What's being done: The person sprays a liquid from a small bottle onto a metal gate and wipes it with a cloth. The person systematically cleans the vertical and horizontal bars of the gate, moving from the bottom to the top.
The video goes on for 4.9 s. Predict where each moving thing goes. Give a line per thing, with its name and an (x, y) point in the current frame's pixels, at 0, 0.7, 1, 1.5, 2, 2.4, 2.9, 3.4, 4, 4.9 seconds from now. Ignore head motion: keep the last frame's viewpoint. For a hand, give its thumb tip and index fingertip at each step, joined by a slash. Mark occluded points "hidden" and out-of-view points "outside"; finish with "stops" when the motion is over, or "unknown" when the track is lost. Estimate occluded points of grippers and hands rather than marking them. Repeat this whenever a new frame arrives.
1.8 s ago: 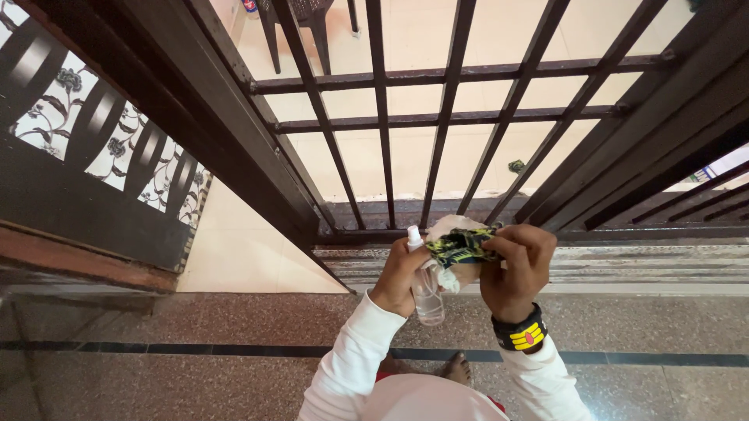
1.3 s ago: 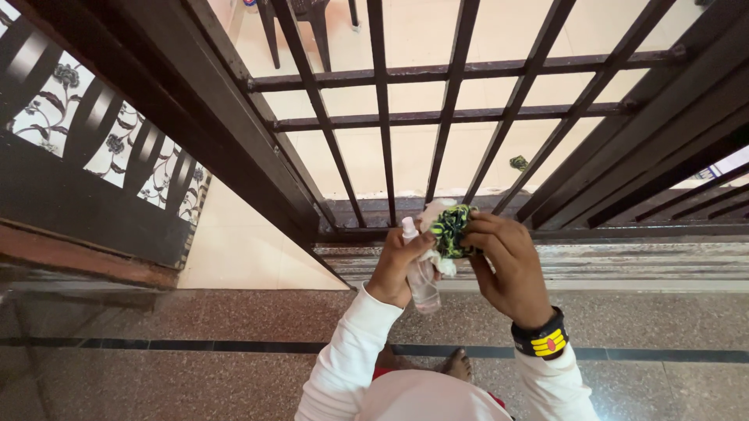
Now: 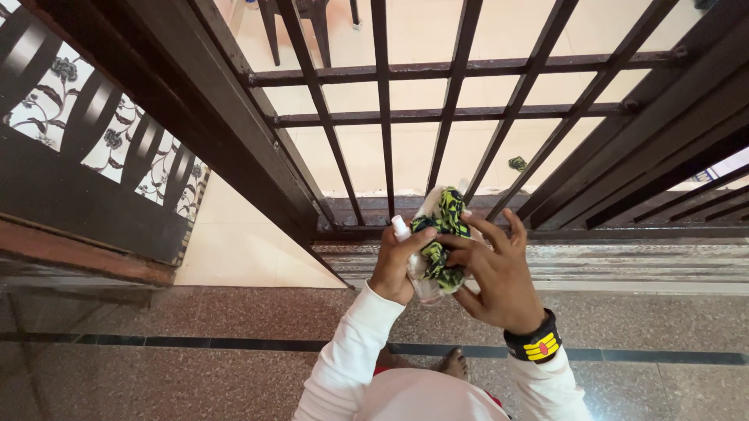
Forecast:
small clear spray bottle with white nozzle: (415, 263) (422, 271) (422, 277) (421, 274) (434, 284) (416, 265) (413, 262) (417, 270) (420, 273) (419, 266)
white and green patterned cloth: (442, 240) (459, 240) (461, 247) (450, 248) (457, 243) (447, 241) (446, 235) (440, 239) (442, 241) (450, 241)
left hand: (431, 233)/(439, 216) (433, 255)/(444, 240) (431, 244)/(439, 235) (432, 244)/(436, 235) (470, 305)/(449, 227) (442, 247)/(439, 238) (436, 234)/(438, 232) (437, 238)/(441, 230) (444, 252)/(445, 225) (445, 239)/(445, 224)
right hand: (452, 275)/(455, 261) (467, 250)/(471, 236) (467, 255)/(475, 249) (472, 256)/(475, 237) (483, 237)/(485, 232) (452, 257)/(460, 216) (444, 260)/(456, 239) (455, 256)/(450, 231) (465, 249)/(453, 236) (452, 256)/(455, 238)

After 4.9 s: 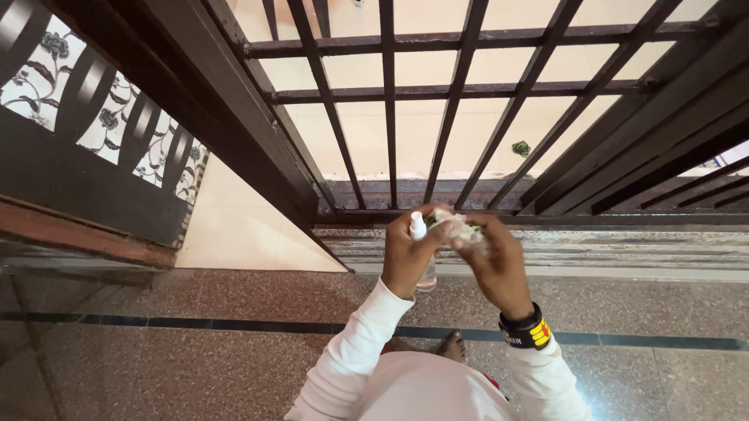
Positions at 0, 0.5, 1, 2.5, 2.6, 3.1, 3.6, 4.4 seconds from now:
small clear spray bottle with white nozzle: (423, 254) (423, 260) (429, 238) (418, 238) (428, 246) (446, 272) (419, 273) (415, 255)
white and green patterned cloth: (454, 229) (471, 203) (475, 205) (471, 206) (471, 206) (471, 206) (496, 207) (480, 170)
left hand: (449, 226)/(449, 211) (439, 224)/(439, 227) (438, 225)/(421, 203) (440, 238)/(423, 196) (452, 247)/(438, 205) (472, 282)/(459, 247) (447, 277)/(424, 235) (435, 258)/(417, 206)
right hand: (455, 244)/(458, 226) (472, 226)/(467, 204) (479, 229)/(471, 208) (475, 225)/(468, 204) (473, 223)/(467, 205) (473, 231)/(469, 204) (492, 208)/(497, 188) (481, 182)/(475, 164)

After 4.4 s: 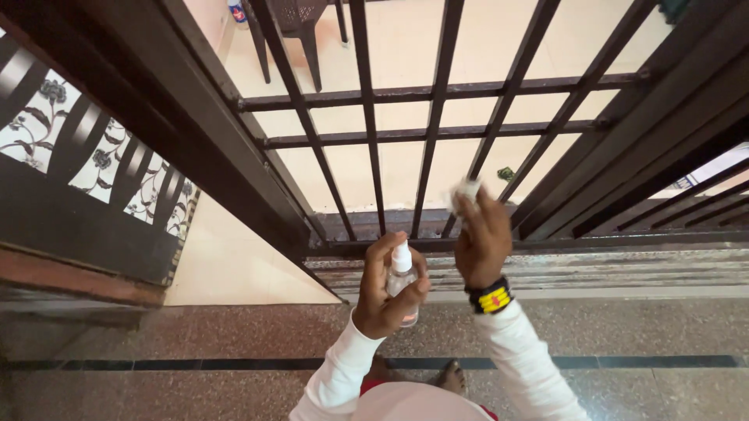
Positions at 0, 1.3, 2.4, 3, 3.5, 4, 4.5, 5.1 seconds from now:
small clear spray bottle with white nozzle: (403, 281) (372, 218) (388, 217) (386, 216) (391, 220) (389, 219) (389, 211) (389, 218)
white and green patterned cloth: (466, 196) (447, 231) (439, 161) (435, 153) (419, 213) (415, 222) (485, 148) (521, 97)
left hand: (423, 283)/(404, 233) (387, 204)/(363, 172) (406, 203)/(382, 169) (405, 207)/(379, 173) stops
right hand: (467, 207)/(461, 191) (452, 248)/(445, 225) (443, 177)/(427, 151) (449, 178)/(432, 150) (434, 228)/(420, 209) (429, 239)/(414, 219) (479, 166)/(479, 145) (490, 123)/(520, 95)

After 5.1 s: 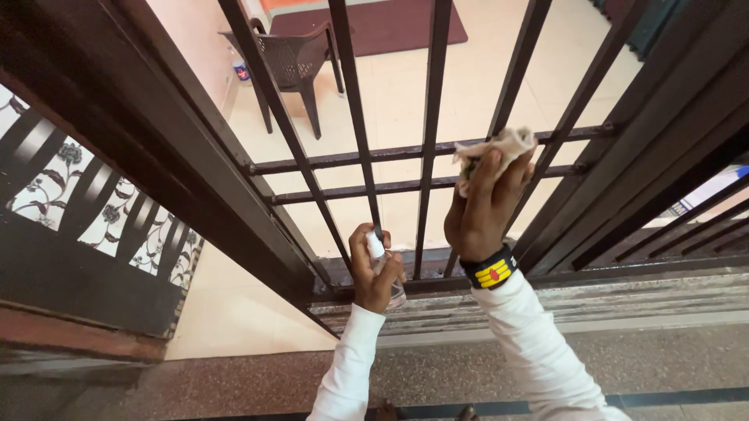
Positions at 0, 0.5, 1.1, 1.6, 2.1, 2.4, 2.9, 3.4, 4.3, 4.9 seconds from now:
small clear spray bottle with white nozzle: (385, 268) (384, 268) (387, 266) (386, 267) (385, 268) (383, 264) (383, 268) (379, 269) (371, 282) (410, 240)
white and green patterned cloth: (494, 154) (479, 191) (472, 206) (471, 199) (494, 137) (463, 214) (543, 141) (529, 171) (538, 148) (524, 168)
left hand: (397, 257)/(375, 226) (396, 257)/(373, 226) (399, 256)/(376, 224) (397, 255)/(376, 225) (397, 257)/(378, 227) (394, 254)/(377, 225) (395, 255)/(379, 228) (390, 258)/(375, 229) (375, 261)/(346, 242) (429, 226)/(408, 193)
right hand: (470, 177)/(492, 154) (439, 210)/(479, 188) (432, 237)/(471, 206) (431, 236)/(470, 201) (443, 186)/(483, 141) (460, 229)/(459, 206) (525, 175)/(541, 142) (522, 177)/(539, 165) (529, 151)/(562, 146) (517, 168)/(552, 171)

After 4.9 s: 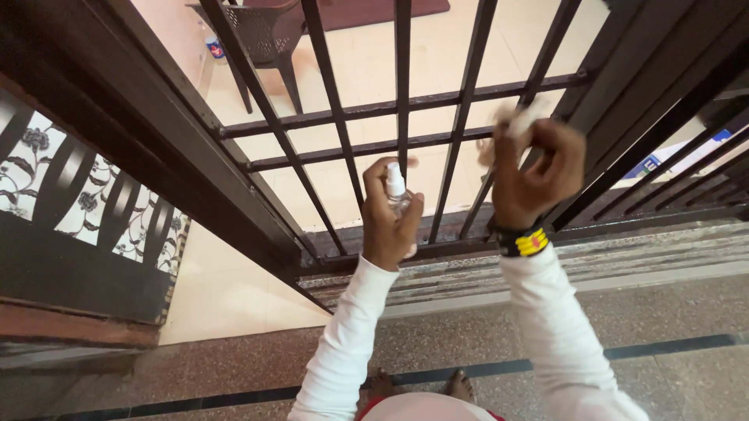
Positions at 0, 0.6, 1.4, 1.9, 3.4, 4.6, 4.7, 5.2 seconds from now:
white and green patterned cloth: (513, 127) (476, 218) (506, 209) (525, 175) (528, 161) (493, 236) (502, 235) (486, 181)
right hand: (505, 128)/(541, 129) (471, 214)/(489, 212) (502, 206)/(520, 210) (515, 171)/(527, 168) (523, 161)/(523, 159) (493, 233)/(496, 224) (503, 235)/(510, 221) (486, 172)/(486, 171)

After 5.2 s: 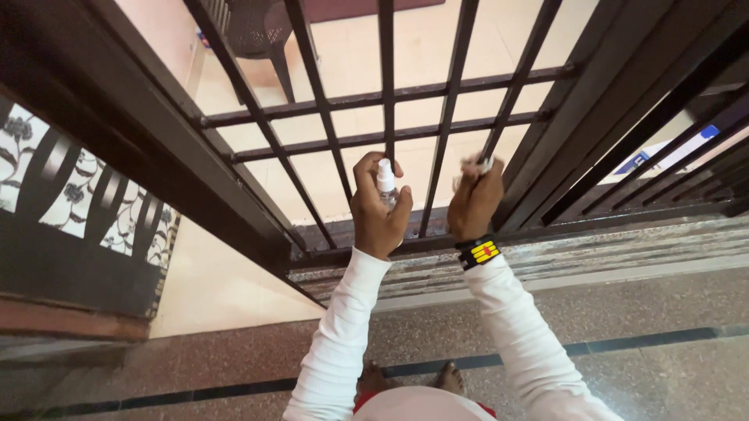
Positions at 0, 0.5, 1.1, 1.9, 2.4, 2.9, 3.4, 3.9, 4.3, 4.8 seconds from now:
small clear spray bottle with white nozzle: (390, 195) (388, 195) (390, 190) (390, 190) (389, 191) (389, 193) (393, 195) (394, 203) (385, 245) (387, 250)
white and green patterned cloth: (474, 171) (471, 180) (459, 195) (460, 197) (464, 183) (486, 137) (466, 226) (442, 175) (429, 223) (440, 164)
left hand: (406, 186)/(384, 155) (405, 187)/(383, 155) (408, 182)/(387, 150) (408, 182)/(387, 147) (408, 183)/(387, 149) (406, 185)/(386, 151) (411, 188)/(390, 153) (408, 189)/(393, 158) (401, 232)/(383, 206) (403, 240)/(387, 212)
right hand: (474, 161)/(474, 160) (464, 166)/(469, 168) (440, 191)/(450, 199) (437, 189)/(448, 200) (441, 176)/(452, 189) (456, 130)/(465, 138) (462, 232)/(473, 214) (466, 174)/(445, 152) (433, 221)/(441, 195) (423, 160)/(435, 158)

